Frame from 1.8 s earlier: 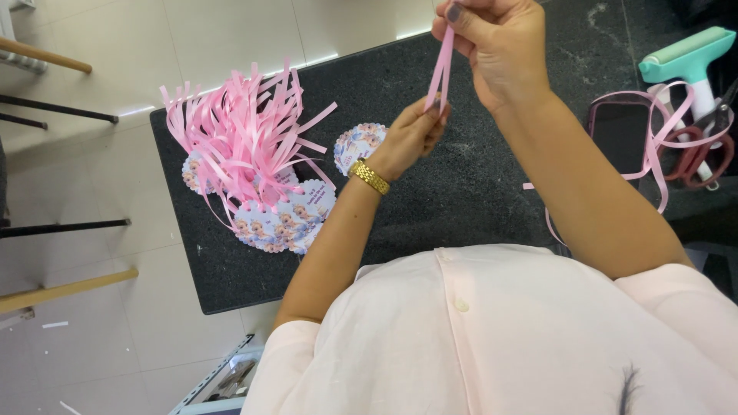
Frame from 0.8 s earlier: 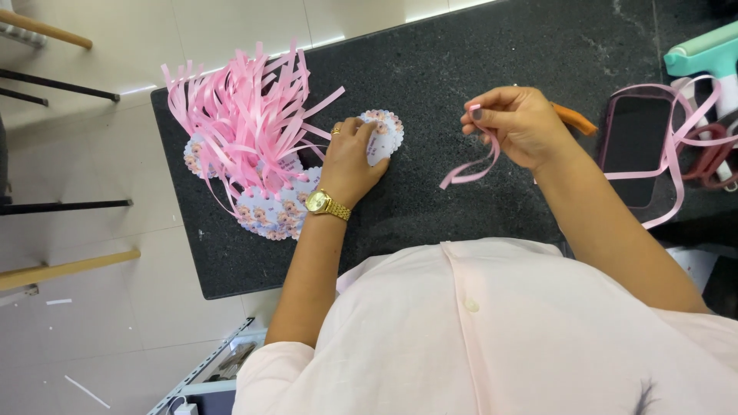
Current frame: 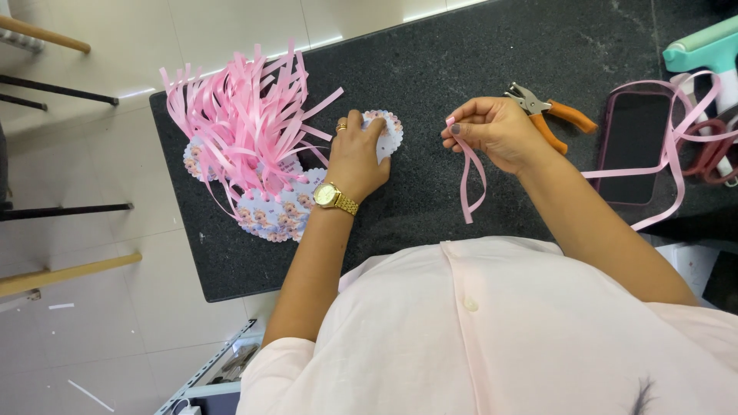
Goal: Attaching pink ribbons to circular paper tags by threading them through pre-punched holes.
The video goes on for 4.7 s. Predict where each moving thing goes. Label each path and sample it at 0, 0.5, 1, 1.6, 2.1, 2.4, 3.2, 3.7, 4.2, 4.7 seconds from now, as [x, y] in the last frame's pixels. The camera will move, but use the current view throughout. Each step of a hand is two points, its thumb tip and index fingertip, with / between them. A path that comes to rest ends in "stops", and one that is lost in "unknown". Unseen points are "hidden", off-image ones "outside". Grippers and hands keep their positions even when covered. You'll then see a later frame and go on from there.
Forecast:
pink satin ribbon strip: [472, 165] [463, 175] [460, 179] [439, 143] [432, 141] [433, 140] [440, 164] [440, 141] [434, 143] [428, 146]
large scalloped round paper tag: [378, 135] [364, 132] [412, 146] [423, 151] [431, 140] [427, 142] [395, 143] [435, 130] [431, 133] [426, 143]
left hand: [385, 162]/[381, 127] [348, 132]/[357, 117] [417, 140]/[417, 145] [417, 139]/[418, 137] [414, 142]/[416, 129] [405, 144]/[409, 132] [391, 147]/[405, 128] [423, 147]/[415, 122] [423, 144]/[422, 126] [419, 143]/[416, 131]
right hand: [449, 131]/[448, 121] [439, 142]/[437, 132] [427, 151]/[423, 142] [428, 139]/[421, 136] [433, 137]/[426, 138] [428, 140]/[425, 133] [425, 115]/[427, 113] [425, 135]/[425, 136] [434, 137]/[437, 145] [434, 145]/[423, 142]

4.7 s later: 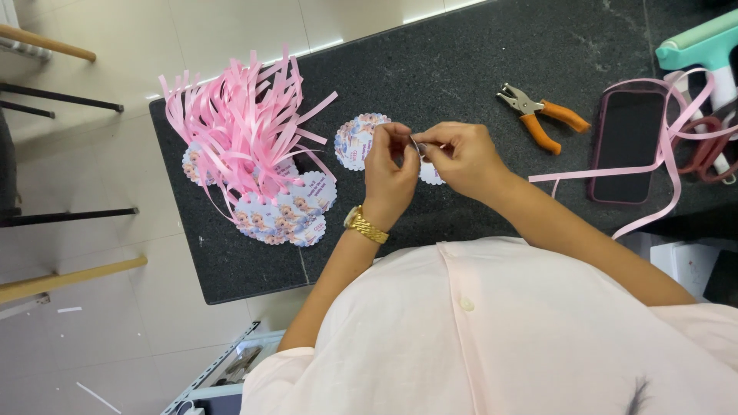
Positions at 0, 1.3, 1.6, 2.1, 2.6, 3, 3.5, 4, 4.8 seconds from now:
pink satin ribbon strip: [420, 148] [411, 137] [406, 137] [407, 138] [427, 142] [456, 168] [451, 155] [446, 140] [420, 130]
large scalloped round paper tag: [415, 145] [407, 128] [408, 126] [407, 130] [412, 155] [415, 166] [420, 173] [420, 184] [418, 177]
left hand: [410, 145]/[407, 133] [405, 135]/[391, 132] [407, 137]/[397, 132] [408, 139]/[396, 120] [415, 144]/[419, 120] [424, 143]/[431, 122] [425, 149]/[428, 126] [436, 166]/[432, 131] [420, 159]/[412, 121]
right hand: [425, 146]/[414, 144] [427, 140]/[415, 136] [425, 138]/[414, 134] [425, 141]/[413, 138] [427, 153]/[416, 143] [426, 157]/[419, 148] [428, 161]/[439, 139] [431, 155]/[432, 134] [424, 150]/[432, 153]

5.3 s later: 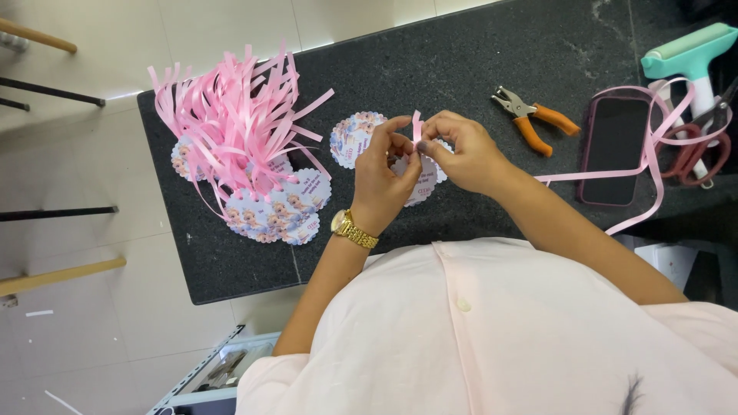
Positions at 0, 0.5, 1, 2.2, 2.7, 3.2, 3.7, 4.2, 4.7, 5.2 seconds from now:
pink satin ribbon strip: [416, 129] [409, 143] [418, 150] [417, 181] [423, 163] [421, 149] [404, 143] [425, 135] [425, 110] [426, 134]
large scalloped round paper tag: [415, 180] [414, 180] [410, 190] [387, 139] [389, 140] [397, 139] [383, 144] [383, 146] [407, 166] [401, 171]
left hand: [413, 153]/[407, 120] [409, 149]/[403, 131] [421, 158]/[410, 121] [377, 143]/[390, 150] [413, 157]/[417, 154] [414, 151]/[419, 155] [393, 136]/[399, 139] [396, 141]/[397, 141] [409, 155]/[402, 141] [406, 149]/[404, 134]
right hand: [422, 144]/[424, 149] [420, 147]/[422, 139] [416, 155]/[407, 138] [517, 221]/[476, 209] [422, 148]/[422, 149] [426, 136]/[426, 150] [404, 163]/[390, 153] [452, 133]/[438, 145] [432, 71]/[429, 75] [417, 145]/[396, 138]

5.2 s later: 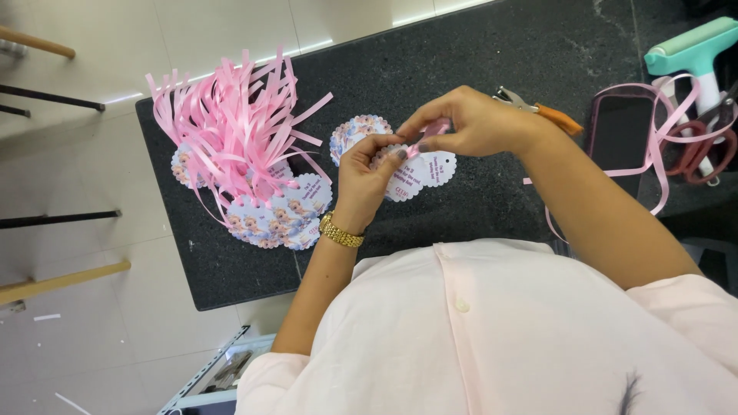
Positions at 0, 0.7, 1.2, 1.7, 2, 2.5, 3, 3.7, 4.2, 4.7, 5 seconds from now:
pink satin ribbon strip: [427, 136] [422, 145] [416, 147] [411, 143] [410, 133] [311, 122] [400, 128] [408, 190] [414, 194] [401, 180] [408, 168]
large scalloped round paper tag: [402, 174] [397, 177] [393, 175] [397, 179] [393, 170] [344, 182] [381, 177] [371, 152] [373, 154] [380, 153] [363, 153]
left hand: [407, 152]/[404, 137] [405, 153]/[400, 141] [400, 152]/[393, 138] [408, 159]/[390, 136] [405, 156]/[392, 141] [338, 176]/[330, 148] [384, 162]/[361, 129] [392, 161]/[389, 167] [395, 163]/[394, 171] [382, 160]/[388, 167] [369, 157]/[376, 166]
right hand: [417, 148]/[397, 141] [415, 152]/[404, 143] [415, 149]/[402, 148] [411, 139]/[404, 135] [414, 124]/[402, 122] [444, 159]/[436, 139] [380, 159]/[381, 147] [397, 161]/[401, 157] [392, 159]/[407, 165] [402, 149]/[386, 159] [412, 168]/[418, 180]

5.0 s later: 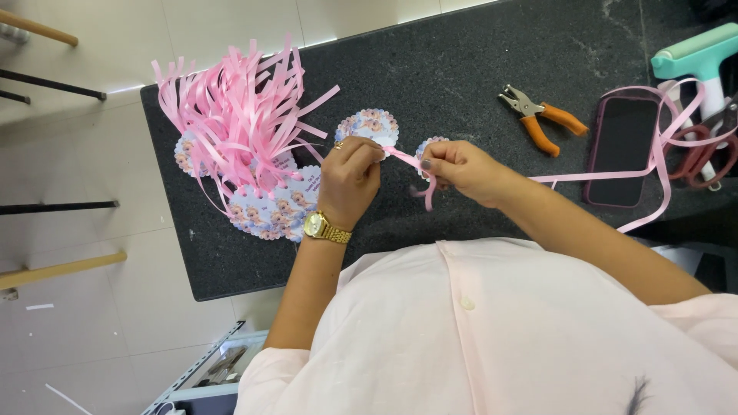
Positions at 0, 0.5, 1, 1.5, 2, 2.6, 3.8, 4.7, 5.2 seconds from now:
pink satin ribbon strip: [413, 164] [417, 150] [311, 157] [285, 151] hidden hidden hidden hidden hidden
large scalloped round paper tag: [369, 148] [370, 161] [334, 197] [312, 185] stops
small scalloped round paper tag: [435, 156] [435, 156] [435, 156] [435, 156] [436, 156] [430, 162] [435, 171] stops
pink satin ribbon strip: [671, 127] [671, 127] [671, 127] [671, 127] [663, 96] [660, 85] [516, 66] [498, 80] [486, 97]
left hand: [374, 152]/[381, 160] [380, 158]/[385, 161] [334, 193]/[296, 148] [377, 179]/[380, 165] [428, 175]/[431, 175] [416, 180]/[417, 181] [474, 57]/[490, 72] [475, 70]/[495, 95] [478, 86]/[476, 112]
right hand: [417, 163]/[423, 176] [436, 139]/[439, 163] [437, 157]/[431, 131] [458, 164]/[451, 155] [649, 103]/[663, 112] [666, 90]/[665, 101] [486, 50]/[480, 62] outside [484, 20]/[497, 19]

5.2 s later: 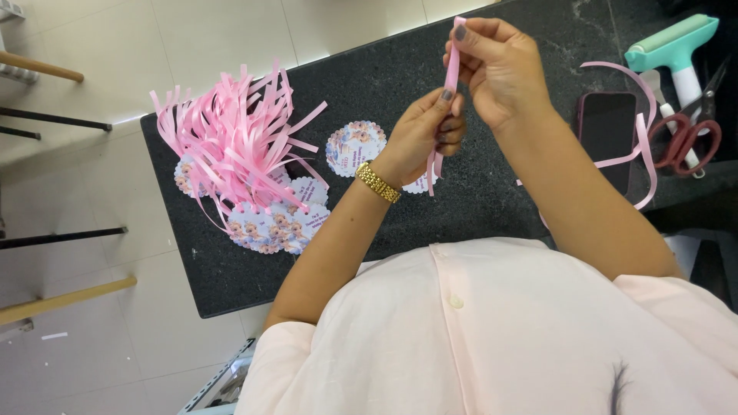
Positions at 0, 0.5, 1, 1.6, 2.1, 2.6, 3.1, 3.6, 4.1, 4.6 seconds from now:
small scalloped round paper tag: [419, 174] [422, 202] [371, 255] [421, 130] [415, 132] [401, 121] [402, 119] [398, 116] [385, 129] [385, 141]
pink satin ribbon strip: [446, 101] [496, 69] [477, 109] [449, 151] [440, 136] [415, 130] [424, 151] [396, 132] [404, 147] [393, 134]
left hand: [453, 92]/[453, 116] [437, 247]/[438, 192] [387, 276]/[394, 266] [418, 147]/[410, 131] [409, 144]/[409, 136] [407, 137]/[410, 141] [410, 134]/[391, 131] [402, 134]/[387, 134] [387, 137]/[382, 127] [403, 144]/[388, 117]
right hand: [454, 31]/[466, 29] [534, 25]/[530, 23] [491, 54]/[485, 53] [418, 135]/[413, 128] [414, 136]/[412, 134] [415, 129]/[407, 134] [420, 124]/[410, 129] [415, 126]/[409, 127] [393, 148]/[387, 137] [402, 150]/[396, 141]

